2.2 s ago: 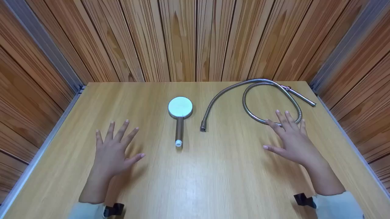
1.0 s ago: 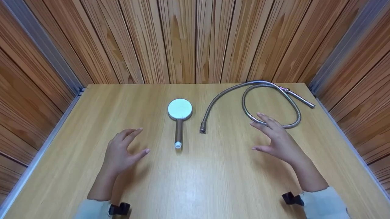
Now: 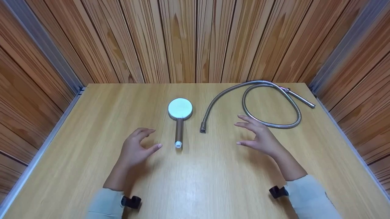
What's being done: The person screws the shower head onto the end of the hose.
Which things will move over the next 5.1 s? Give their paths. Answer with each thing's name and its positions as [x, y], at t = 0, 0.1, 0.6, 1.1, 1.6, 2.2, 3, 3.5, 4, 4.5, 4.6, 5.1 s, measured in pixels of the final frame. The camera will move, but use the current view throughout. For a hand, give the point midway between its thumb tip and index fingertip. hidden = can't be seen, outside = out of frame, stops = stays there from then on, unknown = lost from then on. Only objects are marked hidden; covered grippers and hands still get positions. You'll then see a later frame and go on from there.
chrome shower head with round white face: [180, 118] [180, 118] [180, 118] [180, 118] [180, 118] [181, 118] [171, 111] [167, 107] [158, 107] [156, 104] [156, 103] [160, 97]
left hand: [162, 138] [163, 138] [168, 134] [172, 130] [177, 128] [181, 128] [179, 124] [173, 121] [166, 120] [165, 119] [166, 118] [168, 113]
right hand: [239, 134] [237, 135] [229, 134] [226, 128] [220, 124] [215, 122] [210, 120] [208, 126] stops

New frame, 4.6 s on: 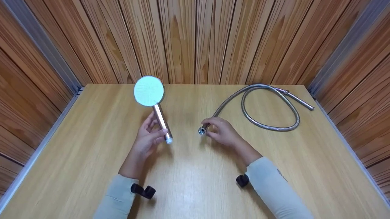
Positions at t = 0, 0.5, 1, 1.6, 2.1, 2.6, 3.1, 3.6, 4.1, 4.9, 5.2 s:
chrome shower head with round white face: [155, 105] [159, 99] [160, 90] [168, 87] [170, 89] [169, 91] [169, 92] [168, 92] [167, 92] [164, 92] [162, 92]
flexible metal shower hose: [266, 86] [266, 90] [264, 94] stops
left hand: [164, 120] [167, 115] [171, 107] [179, 104] [181, 104] [181, 105] [180, 106] [179, 106] stops
right hand: [206, 129] [206, 129] [203, 135] [195, 136] [195, 135] [195, 135] [195, 136] [193, 135] [194, 135] stops

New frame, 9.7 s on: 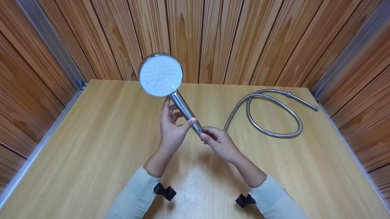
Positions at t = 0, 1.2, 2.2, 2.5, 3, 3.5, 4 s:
chrome shower head with round white face: [173, 93] [171, 95] [167, 94] [163, 94] [158, 92] [155, 92] [159, 92]
left hand: [185, 106] [184, 107] [181, 106] [179, 106] [175, 104] [171, 104] [171, 106]
right hand: [202, 134] [202, 134] [203, 139] [208, 139] [213, 140] [216, 143] [214, 148]

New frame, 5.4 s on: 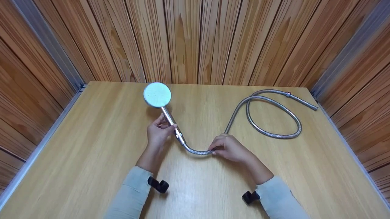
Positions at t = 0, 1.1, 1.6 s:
chrome shower head with round white face: [163, 107] [159, 116] [160, 116]

